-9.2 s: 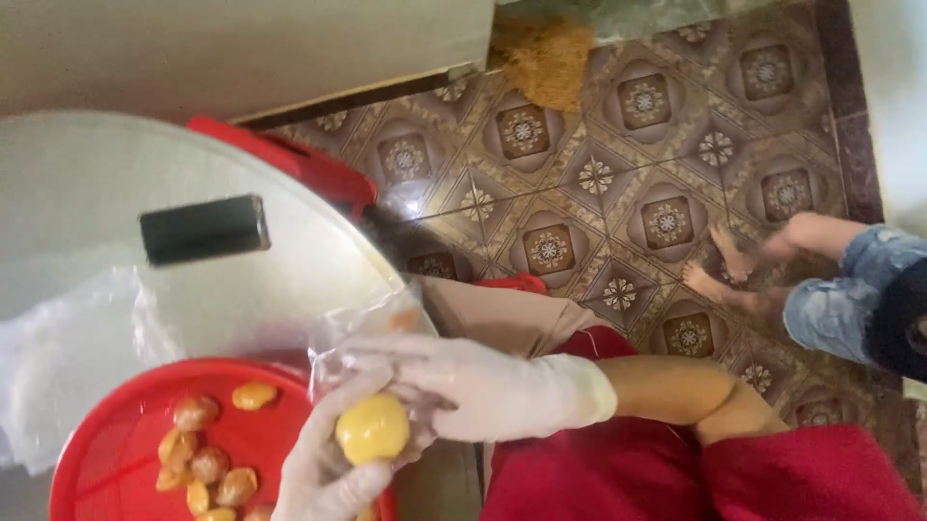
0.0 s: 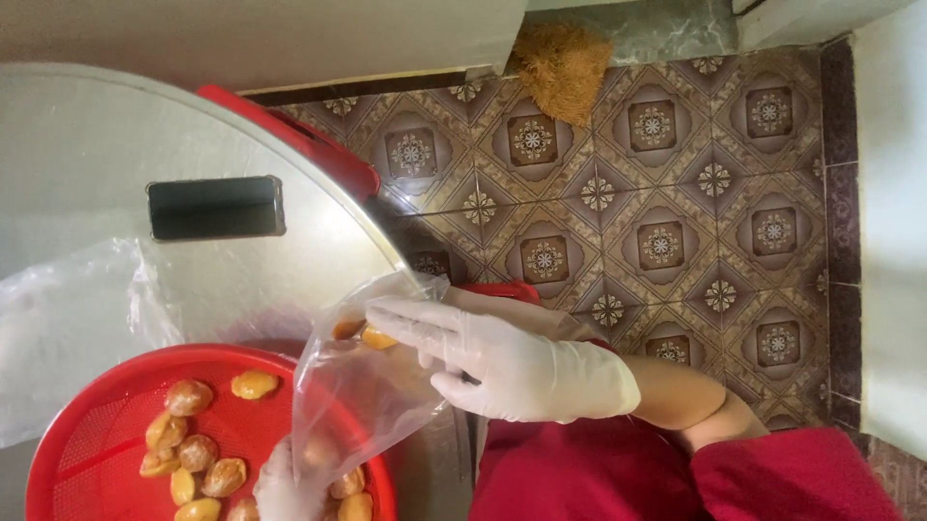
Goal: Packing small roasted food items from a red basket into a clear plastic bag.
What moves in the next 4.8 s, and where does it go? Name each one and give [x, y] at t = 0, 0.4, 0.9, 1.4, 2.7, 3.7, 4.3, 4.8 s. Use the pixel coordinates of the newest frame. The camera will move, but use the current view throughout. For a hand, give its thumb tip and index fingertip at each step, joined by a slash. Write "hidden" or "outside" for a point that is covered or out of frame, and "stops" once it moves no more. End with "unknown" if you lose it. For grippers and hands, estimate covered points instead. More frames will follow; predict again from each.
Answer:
clear plastic bag: [362, 384] [358, 385] [344, 369] [343, 379] [346, 371] [350, 365] [356, 355] [364, 355]
golden roasted piece: hidden [237, 504] [376, 470] hidden hidden hidden hidden hidden
right hand: [445, 374]/[372, 317] [441, 367]/[362, 322] [433, 381]/[361, 329] [437, 384]/[357, 347] [429, 359]/[366, 318] [446, 346]/[379, 303] [447, 339]/[374, 297] [453, 341]/[387, 308]

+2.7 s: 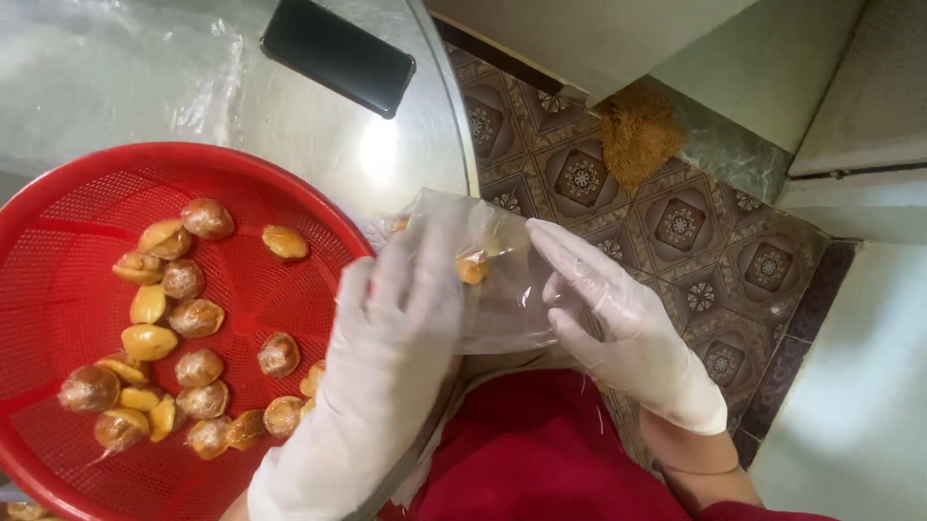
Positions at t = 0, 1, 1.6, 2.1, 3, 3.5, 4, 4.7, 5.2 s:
clear plastic bag: [478, 278] [488, 274] [517, 267] [524, 271] [517, 280] [505, 287] [480, 270] [441, 323] [451, 346]
oval golden roasted piece: [285, 242] [285, 242] [285, 242] [285, 242] [319, 263] [447, 399] hidden hidden hidden
right hand: [554, 309]/[538, 239] [570, 306]/[555, 232] [575, 300]/[588, 222] [578, 305]/[591, 239] [575, 317]/[569, 244] [569, 321]/[560, 242] [536, 327]/[509, 262] [519, 347]/[489, 284] [531, 365]/[494, 311]

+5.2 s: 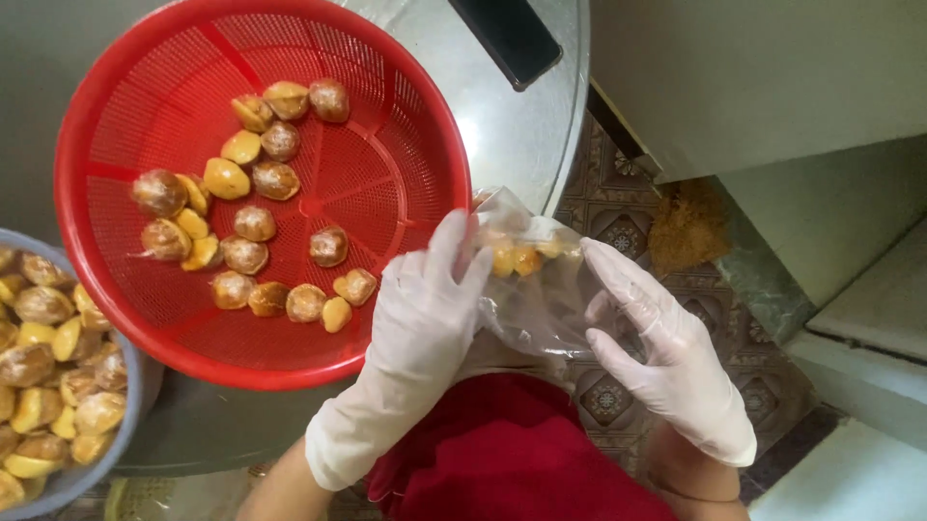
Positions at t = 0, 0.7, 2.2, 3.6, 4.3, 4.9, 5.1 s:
clear plastic bag: [529, 282] [425, 422] [336, 454] [321, 462] [358, 447] [367, 441] [387, 436]
left hand: [471, 266]/[482, 254] [368, 424]/[375, 458] outside/[287, 466] outside/[260, 474] outside/[287, 473] outside/[294, 468] outside/[312, 455]
right hand: [589, 333]/[592, 261] [522, 431]/[476, 399] [340, 248]/[313, 256] [420, 450]/[387, 439] [328, 301]/[316, 262] [373, 314]/[364, 290] [335, 310]/[341, 298]

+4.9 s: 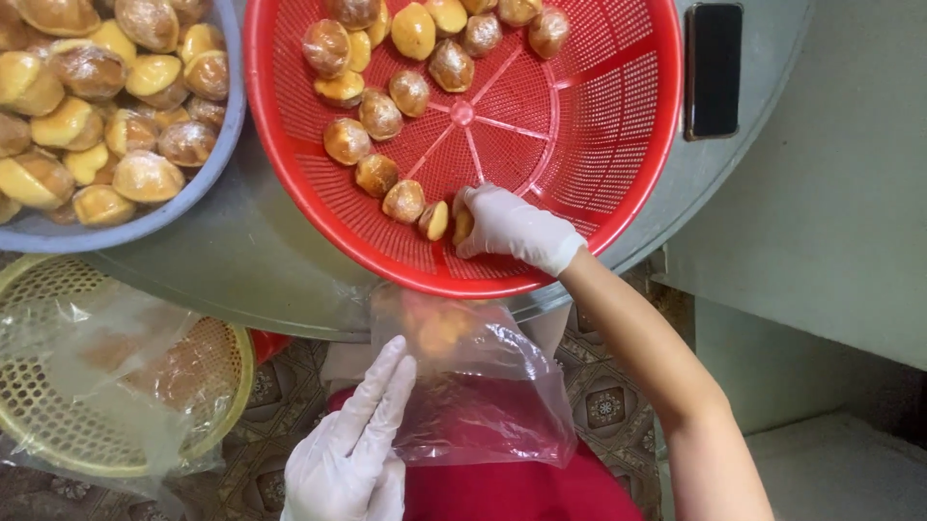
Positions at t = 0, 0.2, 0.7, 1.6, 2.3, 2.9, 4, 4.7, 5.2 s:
clear plastic bag: [471, 376] [471, 379] [473, 384] [461, 367] [460, 372] [497, 365] [498, 370] [460, 367] [437, 361]
golden-brown roasted piece: [463, 221] [489, 225] [539, 297] hidden hidden hidden hidden hidden hidden
small golden-brown roasted piece: [433, 220] [433, 220] [433, 220] [433, 220] [433, 220] [433, 220] [514, 209] hidden hidden
left hand: [369, 458]/[404, 365] [382, 460]/[407, 360] [381, 424]/[412, 348] [395, 426]/[439, 361] [384, 420]/[427, 359] [388, 432]/[439, 356] [398, 437]/[445, 358] [419, 447]/[469, 393] [442, 424]/[463, 392]
right hand: [460, 252]/[461, 225] [466, 230]/[464, 221] [565, 336]/[494, 275] [417, 330]/[417, 334] [497, 394]/[503, 391] [500, 234]/[484, 199] [501, 237]/[493, 206] [457, 326]/[434, 340] [434, 348]/[399, 311]

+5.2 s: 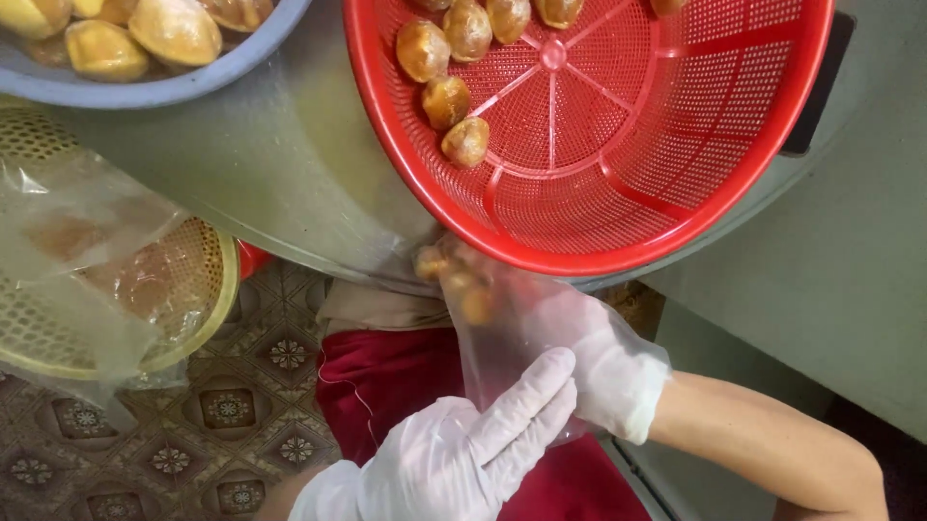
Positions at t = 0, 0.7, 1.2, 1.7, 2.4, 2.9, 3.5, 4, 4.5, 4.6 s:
clear plastic bag: [529, 340] [540, 327] [544, 337] [540, 345] [511, 358] [546, 370] [555, 362] [544, 346] [552, 340] [555, 343]
golden-brown roasted piece: [465, 142] [465, 142] [465, 142] [465, 142] [465, 142] [463, 138] [556, 228] hidden hidden hidden
left hand: [524, 412]/[562, 383] [512, 409]/[562, 377] [492, 417]/[556, 377] [483, 434]/[554, 383] [415, 447]/[489, 344] [433, 444]/[502, 347] [435, 420]/[521, 326] [429, 415]/[527, 314] [439, 414]/[540, 321] [441, 416]/[536, 323]
right hand: [482, 314]/[449, 265] [516, 297]/[450, 275] [519, 283]/[489, 267] [487, 292]/[497, 300] [642, 483]/[583, 409] [478, 166]/[439, 142] [600, 265]/[539, 214] [494, 326]/[488, 311] [513, 252]/[511, 215] [498, 305]/[460, 263]

